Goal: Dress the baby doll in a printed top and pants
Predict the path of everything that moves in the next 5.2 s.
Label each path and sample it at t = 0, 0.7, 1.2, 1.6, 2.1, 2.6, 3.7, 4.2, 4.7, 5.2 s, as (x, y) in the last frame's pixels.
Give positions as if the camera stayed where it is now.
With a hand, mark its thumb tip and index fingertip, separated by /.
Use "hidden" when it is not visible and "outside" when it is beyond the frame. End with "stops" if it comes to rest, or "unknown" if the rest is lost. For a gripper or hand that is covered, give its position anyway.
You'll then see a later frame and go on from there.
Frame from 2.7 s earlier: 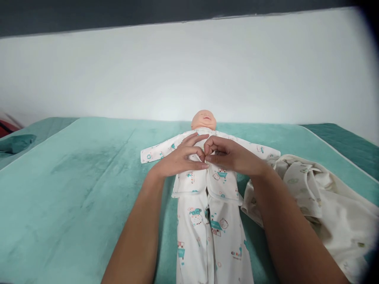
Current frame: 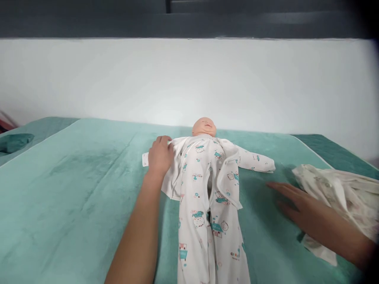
baby doll: (205, 158) (205, 158) (205, 158) (205, 158) (205, 158) (204, 160) (218, 164) (203, 161) (206, 158) (203, 154)
white baby top with teal print: (222, 170) (239, 167) (237, 177) (237, 178) (174, 174) (172, 177) (179, 173) (173, 175) (239, 177) (242, 180)
left hand: (170, 146)/(173, 141) (178, 143)/(179, 142) (175, 146)/(183, 139) (178, 145)/(182, 141) (172, 145)/(173, 146) (171, 145)/(173, 151) (163, 153)/(163, 139) (167, 152)/(167, 144) (167, 154)/(170, 142) (233, 159)/(229, 159)
right hand: (278, 202)/(262, 183) (242, 145)/(242, 144) (227, 146)/(221, 144) (235, 145)/(229, 145) (207, 141)/(200, 138) (177, 155)/(178, 155) (189, 144)/(185, 144) (186, 135)/(182, 133) (242, 154)/(234, 145) (242, 150)/(240, 150)

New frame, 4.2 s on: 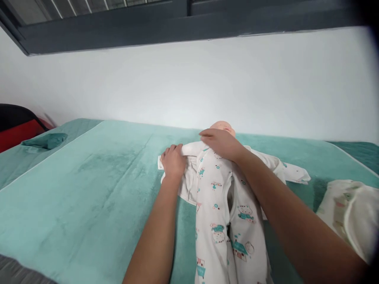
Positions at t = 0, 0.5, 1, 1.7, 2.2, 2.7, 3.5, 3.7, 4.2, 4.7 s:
baby doll: (221, 166) (223, 163) (221, 158) (218, 154) (213, 151) (208, 148) (220, 167) stops
white baby top with teal print: (189, 180) (264, 188) (266, 191) (265, 185) (260, 182) (258, 179) (274, 187) stops
white baby pants with teal print: (230, 215) (230, 215) (230, 215) (230, 215) (230, 215) (230, 215) (227, 215) (228, 217) (232, 227) (232, 231)
left hand: (182, 155)/(183, 146) (183, 157)/(185, 144) (257, 167)/(251, 166) (251, 159)/(251, 155) (241, 147)/(244, 144) (238, 144)/(242, 138) (204, 151)/(204, 146) (210, 153)/(207, 149) (213, 155)/(210, 159) (211, 156)/(205, 155)
right hand: (203, 139)/(199, 136) (266, 161)/(255, 151) (266, 157)/(263, 156) (268, 157)/(263, 154) (274, 158)/(273, 154) (278, 158)/(283, 152) (236, 156)/(231, 150) (233, 159)/(232, 153) (233, 162)/(237, 159) (238, 162)/(252, 174)

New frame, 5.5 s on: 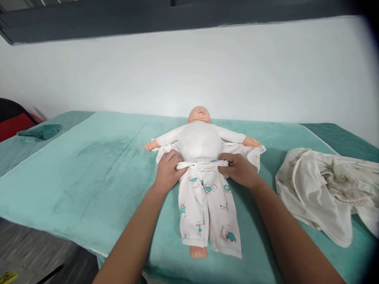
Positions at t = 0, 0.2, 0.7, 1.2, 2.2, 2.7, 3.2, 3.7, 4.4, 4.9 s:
white baby pants with teal print: (206, 204) (204, 196) (204, 199) (204, 203) outside hidden hidden hidden (157, 193) (156, 190)
left hand: (186, 163)/(181, 167) (182, 157)/(180, 161) (188, 177)/(181, 172) (188, 202)/(183, 189) outside unknown
right hand: (221, 168)/(224, 170) (219, 162)/(225, 164) (216, 181)/(222, 177) (219, 201)/(224, 191) outside unknown

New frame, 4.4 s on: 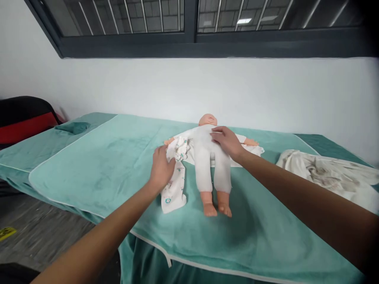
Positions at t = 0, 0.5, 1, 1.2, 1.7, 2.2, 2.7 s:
baby doll: (210, 146) (210, 141) (161, 132) (153, 133) stops
white baby top with teal print: (238, 155) (238, 155) (238, 155) (238, 155) (215, 154) (249, 163) (278, 158)
white baby pants with teal print: (175, 180) (173, 178) (173, 178) (173, 178) (170, 185) (207, 170) (242, 188)
left hand: (176, 158)/(174, 148) (206, 141)/(207, 143) (153, 131)/(158, 135) (144, 133)/(149, 139) (172, 176)/(182, 169) (210, 161)/(215, 160) (278, 162)/(270, 141)
right hand: (212, 135)/(212, 131) (215, 123)/(216, 130) (170, 115)/(174, 123) (163, 118)/(167, 124) (212, 142)/(214, 143) (246, 170)/(239, 170) (261, 165)/(246, 155)

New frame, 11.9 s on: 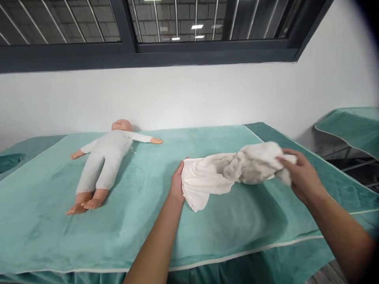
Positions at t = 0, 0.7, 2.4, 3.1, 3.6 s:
cream baby top: (210, 176) (213, 175) (182, 176) (178, 176) (157, 178)
cream baby pants with olive print: hidden (260, 167) (247, 177) (239, 188) (239, 188)
left hand: (185, 160)/(192, 158) (186, 162)/(188, 163) (136, 168)/(138, 168) (149, 163)/(149, 163) (124, 167)/(122, 152)

